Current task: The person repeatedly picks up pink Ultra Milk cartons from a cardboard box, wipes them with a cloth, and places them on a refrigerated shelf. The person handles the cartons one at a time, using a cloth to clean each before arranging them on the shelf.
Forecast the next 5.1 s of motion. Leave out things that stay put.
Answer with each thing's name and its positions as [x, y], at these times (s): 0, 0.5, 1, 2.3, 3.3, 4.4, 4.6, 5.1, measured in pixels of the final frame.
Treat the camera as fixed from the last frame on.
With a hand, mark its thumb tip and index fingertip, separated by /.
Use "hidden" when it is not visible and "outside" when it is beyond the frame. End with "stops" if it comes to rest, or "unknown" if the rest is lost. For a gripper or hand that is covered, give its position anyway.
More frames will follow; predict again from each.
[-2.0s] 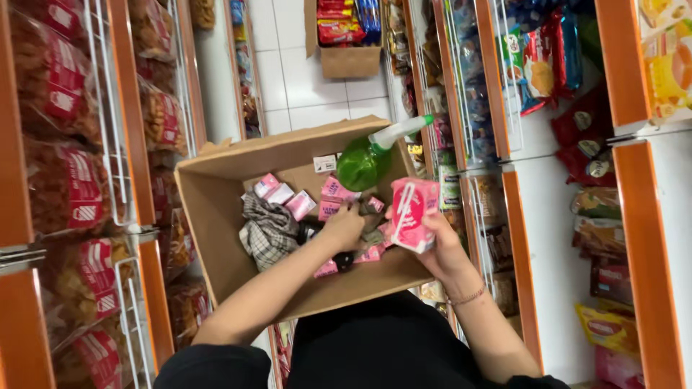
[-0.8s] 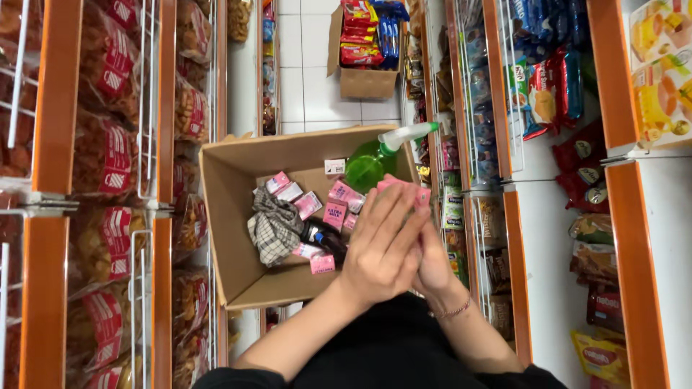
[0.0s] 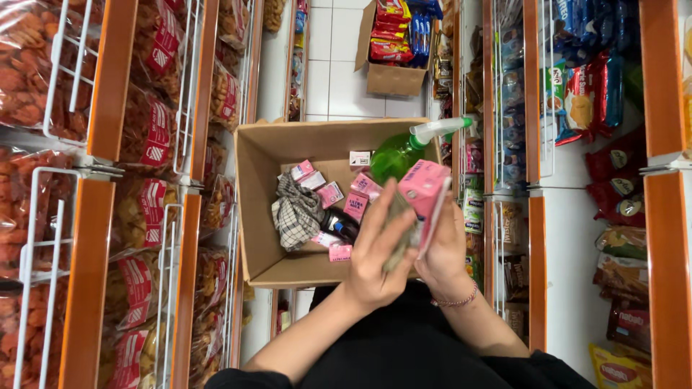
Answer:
pink Ultra Milk carton: [426, 199] [406, 220] [437, 196] [406, 220] [400, 203] [376, 218] [384, 196] [417, 218]
olive green cloth: [399, 227] [379, 181] [386, 233] [389, 190] [388, 226] stops
checkered cloth: [296, 212] [296, 212] [296, 212] [296, 212] [298, 218] [319, 212] [367, 241] [377, 230]
left hand: [412, 246]/[404, 211] [387, 199]/[390, 154] [389, 250]/[400, 222] [389, 241]/[392, 206] [318, 204]/[314, 199] [345, 232]/[323, 204] [365, 267]/[356, 245] [387, 267]/[379, 218]
right hand: [451, 193]/[420, 180] [428, 213]/[400, 186] [487, 183]/[419, 152] [399, 217]/[412, 190] [405, 202]/[394, 187] [402, 201]/[367, 181] [408, 202]/[372, 181] [418, 237]/[405, 212]

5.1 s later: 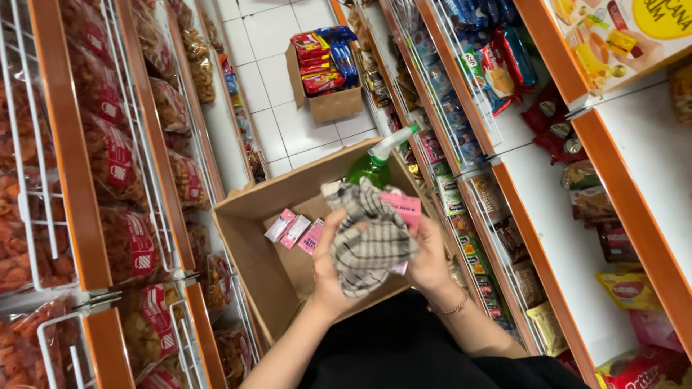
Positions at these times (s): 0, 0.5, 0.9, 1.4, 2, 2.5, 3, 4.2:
pink Ultra Milk carton: [402, 216] [396, 244] [412, 259] [461, 207] [440, 195] [420, 187] [404, 184] [400, 140]
checkered cloth: [368, 238] [344, 230] [401, 224] [394, 235] [312, 224] [292, 235] [279, 238] [279, 238]
black barcode scanner: [343, 249] [343, 249] [343, 249] [343, 249] [343, 249] [343, 249] [345, 256] [369, 231]
left hand: [389, 268]/[366, 227] [360, 270]/[356, 243] [407, 251]/[387, 204] [398, 253]/[387, 229] [329, 254]/[313, 228] [324, 224]/[320, 213] [372, 244]/[341, 232] [400, 281]/[371, 246]
right hand: [409, 232]/[391, 215] [424, 224]/[406, 206] [418, 235]/[403, 212] [478, 216]/[443, 182] [411, 208]/[458, 173] [398, 198]/[427, 158] [389, 200]/[406, 156] [391, 147]/[397, 117]

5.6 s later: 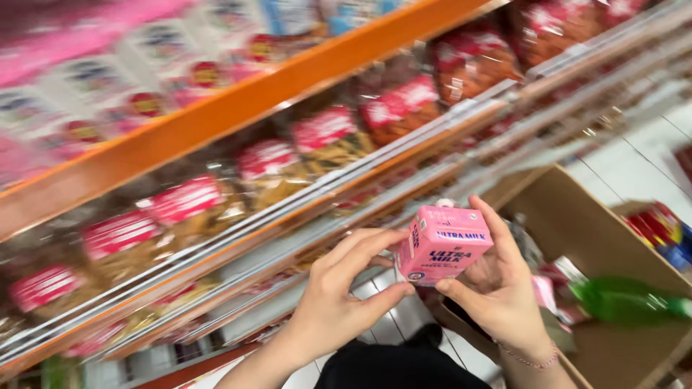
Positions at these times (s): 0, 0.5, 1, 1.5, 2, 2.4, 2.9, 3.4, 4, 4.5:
pink Ultra Milk carton: [443, 245] [189, 235] outside outside outside outside outside hidden hidden hidden
pink Ultra Milk carton: hidden hidden hidden hidden hidden hidden hidden hidden [485, 321] [499, 326]
left hand: [410, 287]/[405, 232] [139, 319]/[75, 255] outside unknown
right hand: [441, 281]/[477, 198] [233, 268]/[237, 172] [121, 266]/[83, 150] outside outside outside [268, 255]/[258, 232] [534, 345]/[546, 328] [538, 366]/[552, 351] [544, 362]/[567, 349]

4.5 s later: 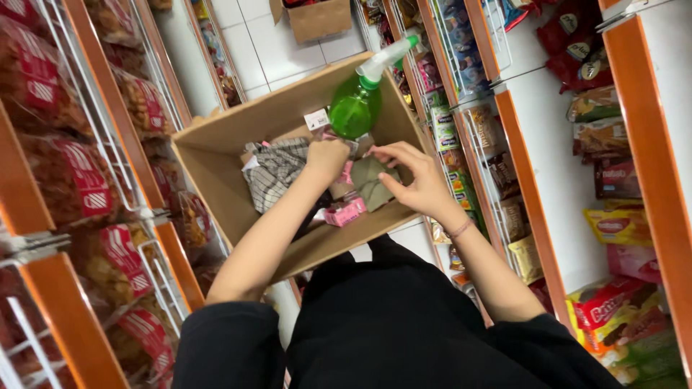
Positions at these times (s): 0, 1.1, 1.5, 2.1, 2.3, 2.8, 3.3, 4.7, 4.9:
pink Ultra Milk carton: [345, 171] [430, 210] [413, 202] [400, 186] [421, 199] [413, 188] [372, 203] [389, 173] [396, 178]
olive green cloth: [373, 182] [357, 184] [403, 218] [386, 227] [353, 233] [377, 236] [346, 208] [333, 220] [347, 222]
left hand: [339, 161]/[339, 158] [355, 182]/[360, 173] [413, 251]/[416, 189] [409, 274]/[420, 244] [358, 232]/[358, 222] [384, 247]/[386, 218] [380, 223]/[354, 172] [333, 222]/[334, 178] [322, 210]/[343, 183]
right hand: [381, 175]/[376, 147] [432, 204]/[420, 191] [420, 214]/[403, 185] [424, 206]/[398, 184] [440, 195]/[405, 179] [422, 189]/[406, 182] [385, 197]/[368, 185] [387, 208]/[388, 129] [359, 207]/[409, 151]

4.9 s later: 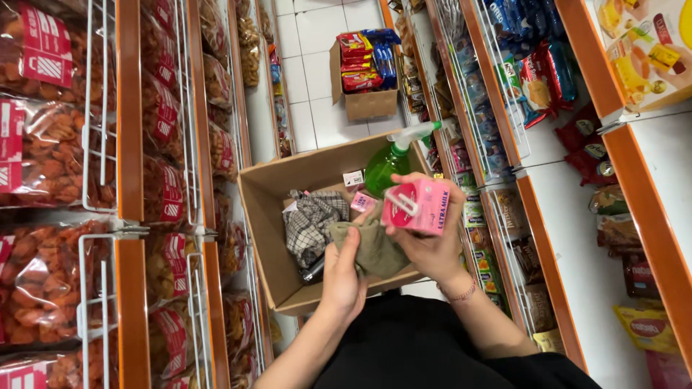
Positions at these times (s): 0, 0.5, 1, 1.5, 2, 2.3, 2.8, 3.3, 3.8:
pink Ultra Milk carton: [417, 206] [427, 190] [427, 214] [424, 211] [395, 185] [387, 229] [400, 219] [397, 223] [405, 225]
olive green cloth: [371, 246] [382, 223] [389, 219] stops
checkered cloth: [314, 224] [314, 224] [313, 207] [326, 210] [376, 199] [348, 201] [339, 217] [334, 225] [342, 225]
left hand: [352, 230]/[372, 213] [404, 255]/[415, 220] [360, 215]/[346, 186] [331, 208]/[330, 199] [413, 247]/[417, 212] [380, 240]/[366, 214] [373, 237]/[353, 203] [366, 237]/[340, 206] [388, 231]/[361, 207]
right hand: [384, 228]/[430, 185] [420, 197]/[441, 168] [430, 206]/[420, 189] [428, 202]/[419, 183] [427, 181]/[386, 162] [393, 187]/[362, 175] [405, 194]/[377, 187] [409, 192]/[377, 194] [417, 226]/[383, 195]

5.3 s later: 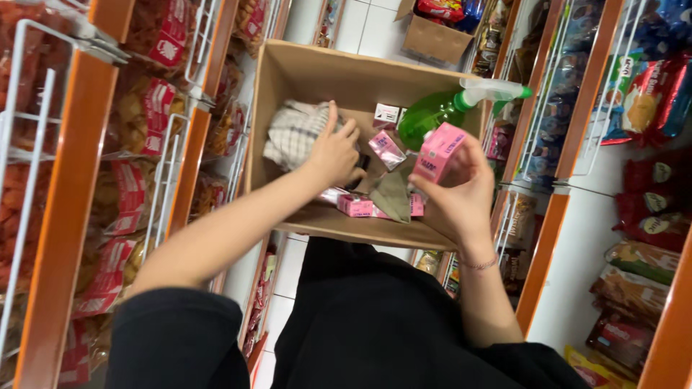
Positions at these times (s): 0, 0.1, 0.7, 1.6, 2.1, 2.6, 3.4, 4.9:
pink Ultra Milk carton: [439, 155] [435, 158] [440, 176] [496, 145] [490, 148] [452, 166] outside hidden
checkered cloth: [298, 134] [325, 121] [325, 121] [325, 121] [325, 121] [325, 121] hidden hidden
black barcode scanner: [356, 173] [356, 173] [356, 164] [432, 211] [427, 218] [331, 178] hidden hidden
left hand: [353, 174]/[341, 155] [345, 152]/[339, 151] [344, 165]/[348, 155] [428, 261]/[431, 211] [427, 267]/[424, 220] [342, 175]/[335, 170] outside unknown
right hand: [411, 177]/[442, 130] [410, 182]/[438, 137] [422, 188]/[449, 151] [485, 145]/[509, 118] [478, 149]/[503, 119] [453, 161]/[461, 132] [224, 378]/[185, 293] unknown

